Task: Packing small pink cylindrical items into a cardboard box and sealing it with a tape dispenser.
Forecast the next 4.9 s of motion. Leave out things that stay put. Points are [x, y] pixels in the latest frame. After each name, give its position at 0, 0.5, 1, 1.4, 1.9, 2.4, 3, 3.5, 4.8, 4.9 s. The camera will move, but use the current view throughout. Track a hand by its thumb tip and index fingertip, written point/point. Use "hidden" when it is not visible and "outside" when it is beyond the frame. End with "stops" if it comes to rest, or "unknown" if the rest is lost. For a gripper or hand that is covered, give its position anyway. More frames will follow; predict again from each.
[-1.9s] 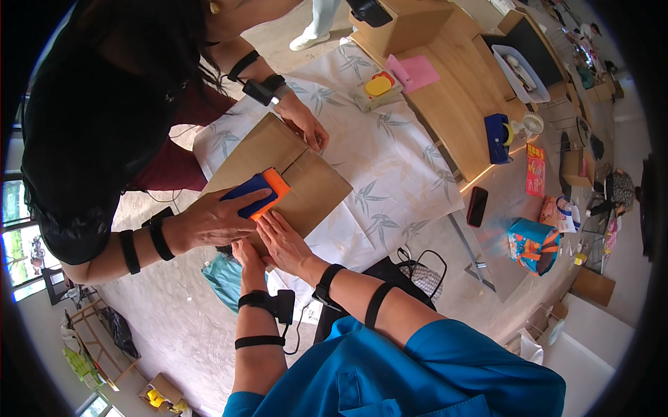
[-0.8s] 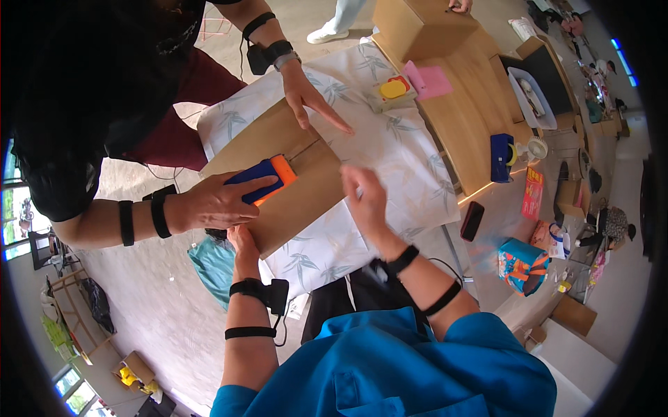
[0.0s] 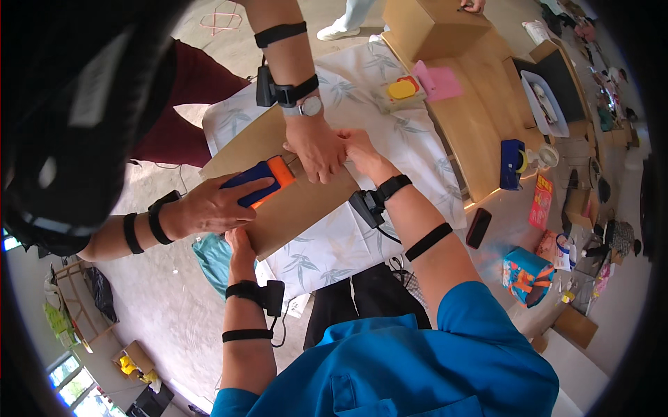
left hand: [235, 213]/[234, 209] [256, 224]/[248, 218] [318, 232]/[308, 197] [315, 228]/[304, 197] [322, 225]/[306, 192] [323, 216]/[313, 200] [328, 219]/[315, 194] [329, 222]/[317, 194] [328, 219]/[306, 185] [328, 219]/[305, 185]
right hand: [329, 135]/[323, 136] [332, 143]/[331, 133] [320, 136]/[302, 119] [278, 98]/[271, 104] [306, 112]/[299, 110] [234, 149]/[238, 144] [249, 166]/[236, 142] [249, 173]/[233, 145] [309, 187]/[295, 155] [313, 194]/[299, 162]

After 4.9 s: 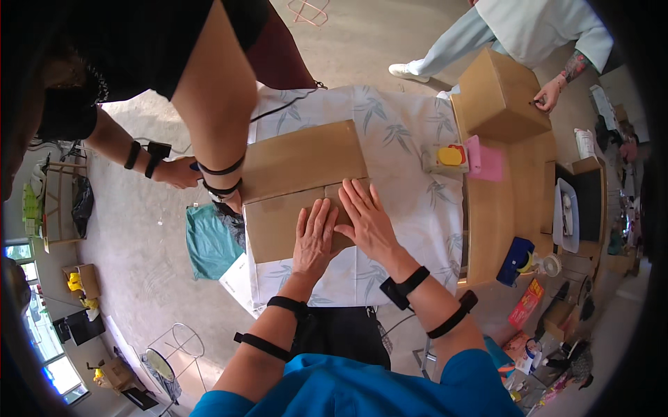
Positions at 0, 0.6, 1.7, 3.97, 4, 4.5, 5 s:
left hand: [340, 248]/[336, 208] [348, 222]/[324, 182] [344, 227]/[324, 186] [255, 323]/[254, 310] [245, 326]/[242, 314] [229, 346]/[231, 341] [241, 366]/[241, 360]
right hand: [340, 220]/[342, 185] [347, 222]/[346, 188] [330, 201]/[335, 167] [402, 353]/[407, 347] [403, 359]/[407, 356] [378, 326]/[383, 313] [383, 310]/[387, 303]

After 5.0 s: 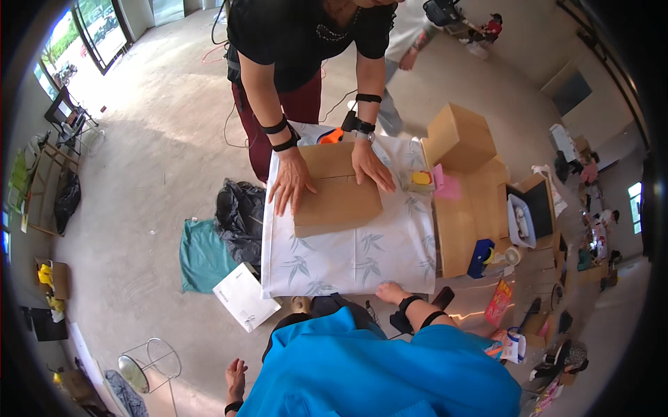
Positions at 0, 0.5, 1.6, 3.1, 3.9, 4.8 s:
left hand: [241, 361]/[238, 358] [248, 331]/[245, 328] [242, 326]/[244, 330] unknown

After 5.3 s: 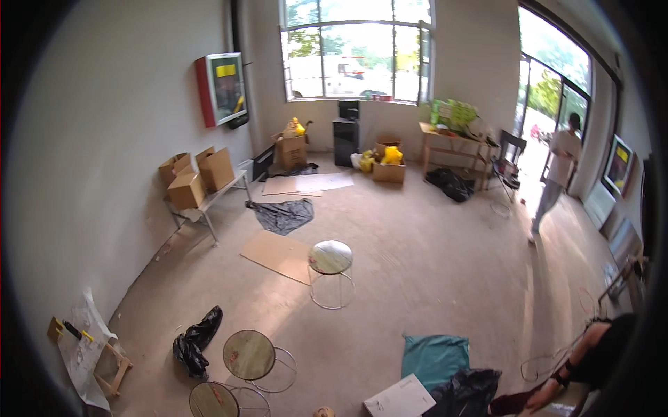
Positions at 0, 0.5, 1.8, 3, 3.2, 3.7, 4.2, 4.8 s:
open cardboard box of pink cylinders: [215, 169] [215, 169] [215, 169] [212, 167] [212, 169] [215, 167] [249, 176] [261, 216]
left hand: outside outside [210, 213]/[210, 215] [201, 165]/[197, 166] stops
right hand: outside [390, 413]/[393, 416] [272, 218]/[278, 224] [215, 163]/[217, 172] [218, 165]/[219, 170] [221, 166]/[219, 169] [232, 180]/[229, 185] [231, 213]/[223, 216]

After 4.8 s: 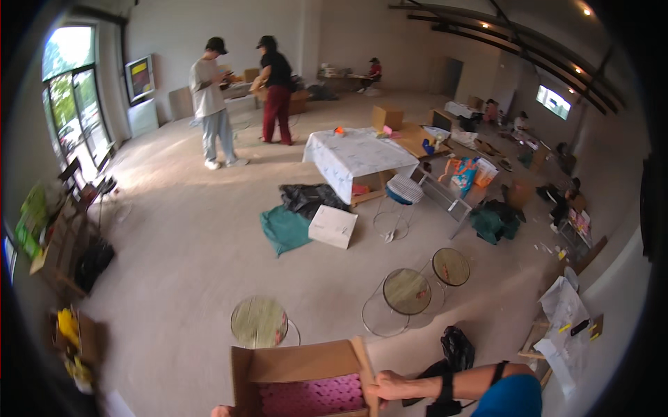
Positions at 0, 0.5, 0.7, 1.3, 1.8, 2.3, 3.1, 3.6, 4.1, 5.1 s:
open cardboard box of pink cylinders: [305, 386] [377, 203] [379, 174] [370, 120] [365, 112] [364, 112] [363, 113] [361, 115] [362, 115] [360, 107]
left hand: [252, 416]/outside [320, 242]/[302, 247] [332, 212]/[317, 217] [338, 150]/[328, 154] [340, 140]/[334, 144] [342, 135]/[339, 138] [346, 135]/[343, 137] [346, 138]/[346, 140] [347, 134]/[341, 137] [344, 132]/[341, 137]
right hand: [364, 391]/[378, 400] [412, 266]/[415, 276] [412, 225]/[416, 237] [389, 147]/[392, 154] [380, 133]/[383, 138] [378, 133]/[382, 137] [379, 135]/[383, 138] [378, 136]/[381, 139] [375, 136]/[380, 140] [378, 128]/[382, 130]

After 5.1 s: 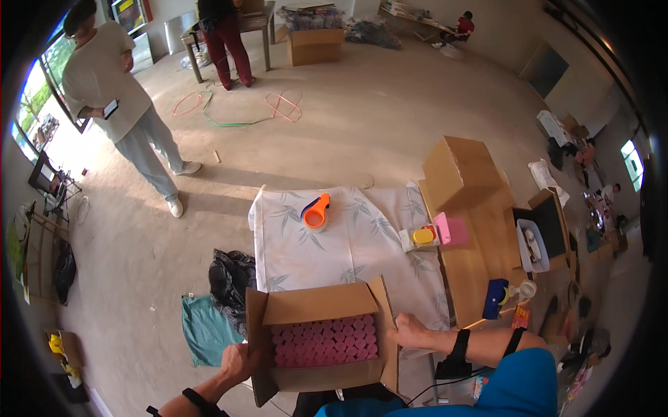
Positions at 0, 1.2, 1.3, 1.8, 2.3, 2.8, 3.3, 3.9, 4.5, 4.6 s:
open cardboard box of pink cylinders: [323, 339] [325, 317] [327, 318] [322, 314] [326, 315] [316, 298] [330, 303] [331, 298] [333, 313] [334, 313]
left hand: [262, 352]/[252, 358] [289, 346]/[263, 323] [291, 346]/[265, 320] [275, 350]/[255, 326] [274, 342]/[259, 318] [281, 331]/[278, 314] [276, 328]/[278, 317] [282, 326]/[284, 313] [308, 337]/[308, 312] [311, 338]/[311, 313]
right hand: [387, 330]/[399, 331] [345, 309]/[336, 289] [342, 304]/[333, 282] [329, 261]/[328, 256] [319, 282]/[318, 273] [316, 249]/[313, 232] [319, 284]/[317, 271] [330, 341]/[331, 336] [330, 371]/[328, 366] [330, 371]/[329, 367]

